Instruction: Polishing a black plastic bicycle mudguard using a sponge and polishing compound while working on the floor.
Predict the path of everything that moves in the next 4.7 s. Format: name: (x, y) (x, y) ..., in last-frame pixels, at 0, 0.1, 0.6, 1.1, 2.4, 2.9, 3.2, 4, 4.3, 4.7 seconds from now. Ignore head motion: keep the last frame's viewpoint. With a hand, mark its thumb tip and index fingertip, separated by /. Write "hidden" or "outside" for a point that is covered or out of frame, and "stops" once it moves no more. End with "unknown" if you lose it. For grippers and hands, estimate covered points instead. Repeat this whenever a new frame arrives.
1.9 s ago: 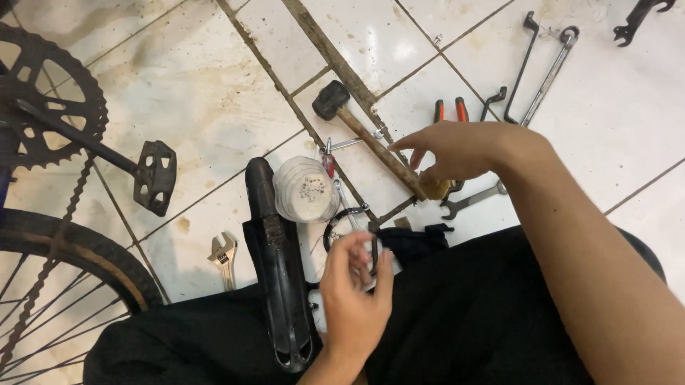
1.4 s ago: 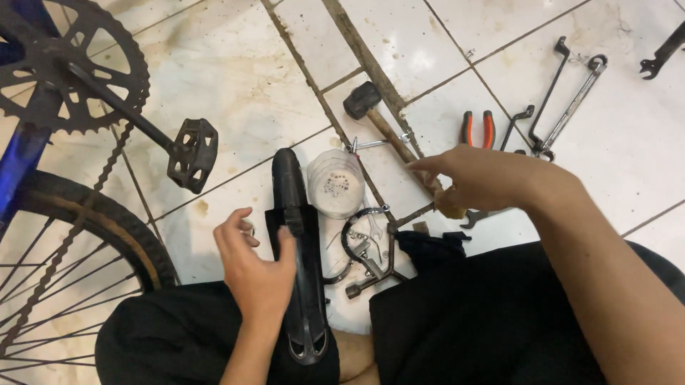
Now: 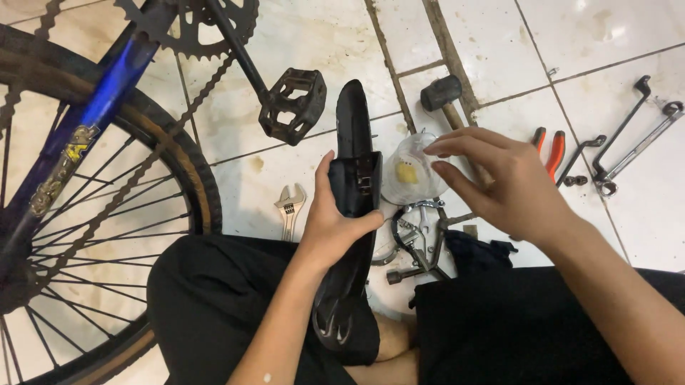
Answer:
black plastic bicycle mudguard: (353, 212) (353, 208) (360, 203) (350, 205) (362, 213) (368, 214) stops
small yellow sponge: (407, 171) (407, 171) hidden hidden (431, 157) (442, 157) hidden hidden hidden hidden
left hand: (378, 217)/(334, 153) (377, 214)/(334, 151) (366, 198)/(359, 147) (340, 193)/(377, 174) (343, 191)/(390, 187) (349, 193)/(390, 190) (349, 194)/(391, 193) (352, 195)/(385, 201) stops
right hand: (441, 167)/(432, 153) (446, 167)/(437, 156) (426, 179)/(409, 177) (424, 185)/(433, 187) (445, 171)/(429, 144) (447, 161)/(435, 154) (450, 148)/(438, 149) (447, 159)/(433, 158) (448, 157)/(437, 151) (439, 164)/(429, 169)

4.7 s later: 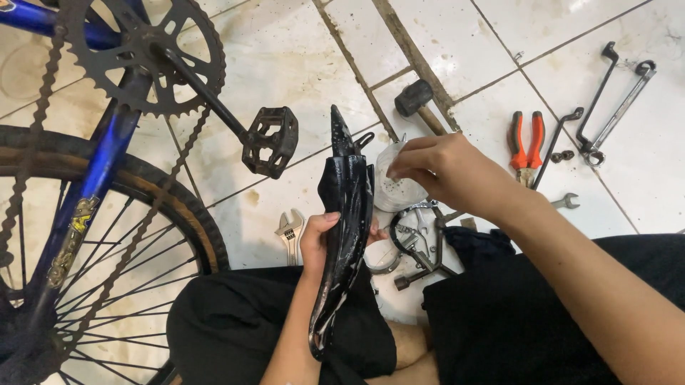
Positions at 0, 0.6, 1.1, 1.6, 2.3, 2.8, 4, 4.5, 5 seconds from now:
small yellow sponge: hidden hidden hidden hidden hidden (363, 174) (330, 211) (362, 156) (389, 162)
left hand: (330, 214)/(358, 212) (330, 212)/(358, 216) (330, 210)/(362, 213) (324, 214)/(360, 213) (325, 214)/(359, 214) (331, 215)/(351, 208) (332, 229)/(340, 203) (340, 228)/(341, 174) (343, 223)/(348, 184)
right hand: (399, 171)/(391, 177) (401, 172)/(395, 172) (397, 170)/(393, 176) (396, 171)/(393, 177) (395, 172)/(392, 177) (370, 178)/(363, 176) (345, 217)/(340, 219) (370, 168)/(366, 164) (402, 169)/(388, 162)

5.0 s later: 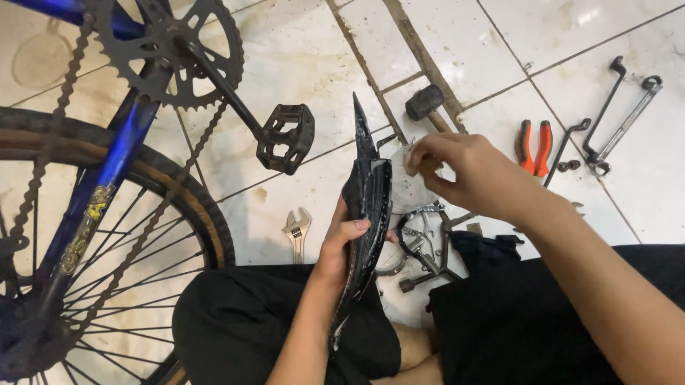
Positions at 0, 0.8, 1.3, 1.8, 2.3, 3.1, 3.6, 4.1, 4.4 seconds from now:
black plastic bicycle mudguard: (369, 216) (366, 216) (365, 216) (358, 217) (364, 216) (362, 214) (352, 213) (347, 209) (344, 211)
small yellow sponge: (412, 161) (411, 173) (373, 199) (384, 213) (402, 190) (369, 229) (358, 263) (360, 238) (351, 248)
left hand: (363, 221)/(367, 182) (362, 216)/(362, 175) (386, 235)/(358, 165) (390, 246)/(350, 161) (399, 255)/(351, 162) (363, 240)/(351, 161) (353, 208)/(328, 160) (346, 202)/(348, 168) (330, 196)/(362, 185)
right hand: (425, 169)/(412, 161) (420, 170)/(409, 173) (388, 201)/(378, 193) (394, 213)/(388, 200) (408, 202)/(408, 196) (382, 237)/(373, 230) (372, 259)/(355, 256) (369, 255)/(358, 249) (360, 265)/(351, 257)

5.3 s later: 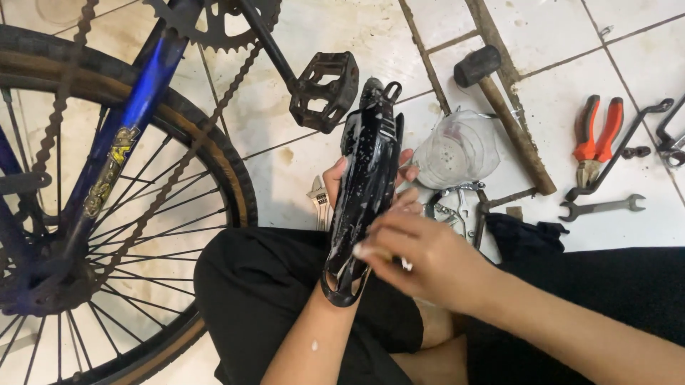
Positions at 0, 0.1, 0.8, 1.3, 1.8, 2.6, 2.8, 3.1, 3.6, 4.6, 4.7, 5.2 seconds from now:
black plastic bicycle mudguard: (364, 187) (362, 188) (355, 188) (349, 191) (351, 189) (355, 186) (360, 190) (375, 179) (392, 168) (417, 165) (421, 167) (414, 168)
small yellow sponge: (364, 251) (374, 223) (366, 239) (354, 259) (350, 274) (349, 296) (353, 276) (374, 217) (399, 181) (424, 166) (447, 129) (465, 122)
left hand: (343, 159)/(409, 151) (340, 159)/(392, 146) (328, 161)/(391, 148) (322, 159)/(387, 145) (325, 160)/(386, 145) (330, 157)/(380, 145) (337, 158)/(373, 152) (352, 161)/(389, 154) (374, 186)/(399, 182) (433, 222)/(395, 136) (438, 219)/(395, 136) (435, 211)/(392, 136)
right hand: (372, 259)/(367, 249) (379, 237)/(377, 228) (376, 251)/(367, 239) (366, 265)/(354, 254) (357, 281)/(347, 272) (356, 297)/(345, 287) (356, 286)/(346, 277) (378, 229)/(374, 216) (419, 195)/(398, 178) (442, 174)/(435, 162) (456, 151)/(456, 139) (471, 130)/(468, 119)

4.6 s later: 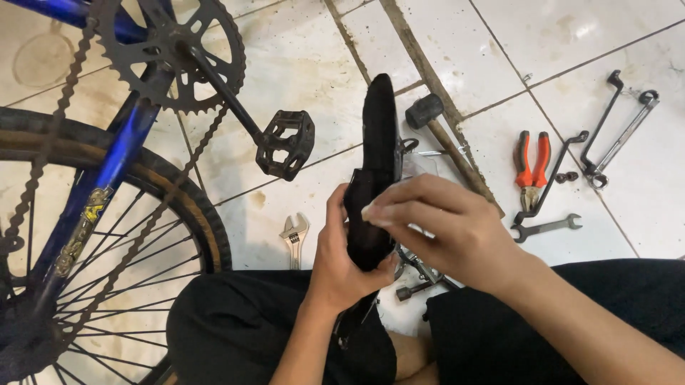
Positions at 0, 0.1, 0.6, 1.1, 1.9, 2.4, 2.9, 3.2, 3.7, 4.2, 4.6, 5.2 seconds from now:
black plastic bicycle mudguard: (371, 209) (375, 210) (369, 210) (361, 215) (370, 218) (374, 222) (378, 223) (379, 223) (378, 225) (363, 226) (361, 220) (359, 219)
small yellow sponge: (370, 214) (388, 181) (404, 172) (379, 203) (386, 209) (377, 215) (388, 207) (408, 174) (413, 174) (390, 220) (399, 198) (400, 202)
left hand: (390, 259)/(350, 184) (395, 255)/(350, 184) (392, 247)/(347, 183) (369, 233)/(349, 185) (374, 238)/(367, 189) (378, 242)/(370, 192) (376, 246)/(381, 195) (373, 246)/(381, 195) (370, 245)/(387, 207) (349, 231)/(384, 239) (333, 214)/(394, 225) (329, 220)/(391, 220)
right hand: (387, 219)/(378, 211) (398, 198)/(395, 189) (409, 179)/(406, 171) (383, 208)/(384, 200) (392, 219)/(384, 207) (390, 227)/(376, 214) (399, 223)/(391, 213) (412, 189)/(407, 178) (415, 186)/(411, 177) (401, 223)/(390, 217) (405, 207)/(407, 207) (407, 205)/(406, 203)

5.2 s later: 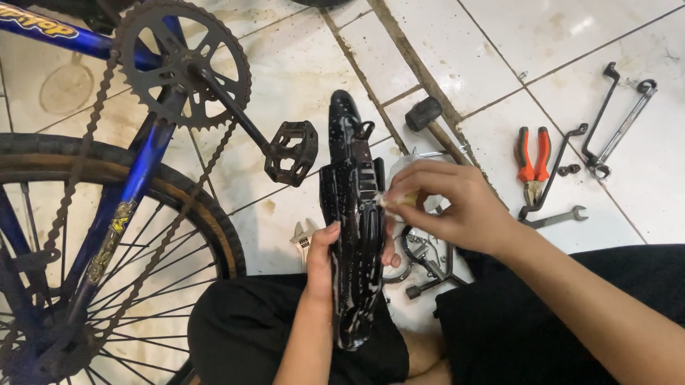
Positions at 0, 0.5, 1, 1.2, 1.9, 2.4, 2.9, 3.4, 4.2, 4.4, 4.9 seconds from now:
black plastic bicycle mudguard: (354, 219) (361, 217) (365, 217) (366, 218) (376, 229) (370, 228) (355, 225) (353, 227) (344, 228) (343, 228) (351, 228)
small yellow sponge: (390, 201) (393, 201) (386, 222) (385, 218) (397, 225) (393, 191) (375, 239) (385, 206) (374, 222) (378, 189) (369, 226)
left hand: (326, 221)/(384, 220) (346, 229)/(389, 219) (352, 241)/(394, 250) (352, 239)/(399, 244) (359, 245)/(407, 253) (352, 238)/(403, 232) (324, 229)/(385, 226) (318, 226)/(384, 216) (306, 230)/(374, 217) (307, 228)/(387, 215) (321, 227)/(379, 223)
right hand: (396, 204)/(394, 202) (397, 202)/(393, 195) (400, 235)/(382, 223) (403, 226)/(384, 213) (406, 232)/(395, 222) (399, 208)/(391, 197) (390, 241)/(377, 234) (388, 220)/(385, 213) (384, 225)/(380, 218) (382, 203)/(379, 191) (379, 230)/(376, 219)

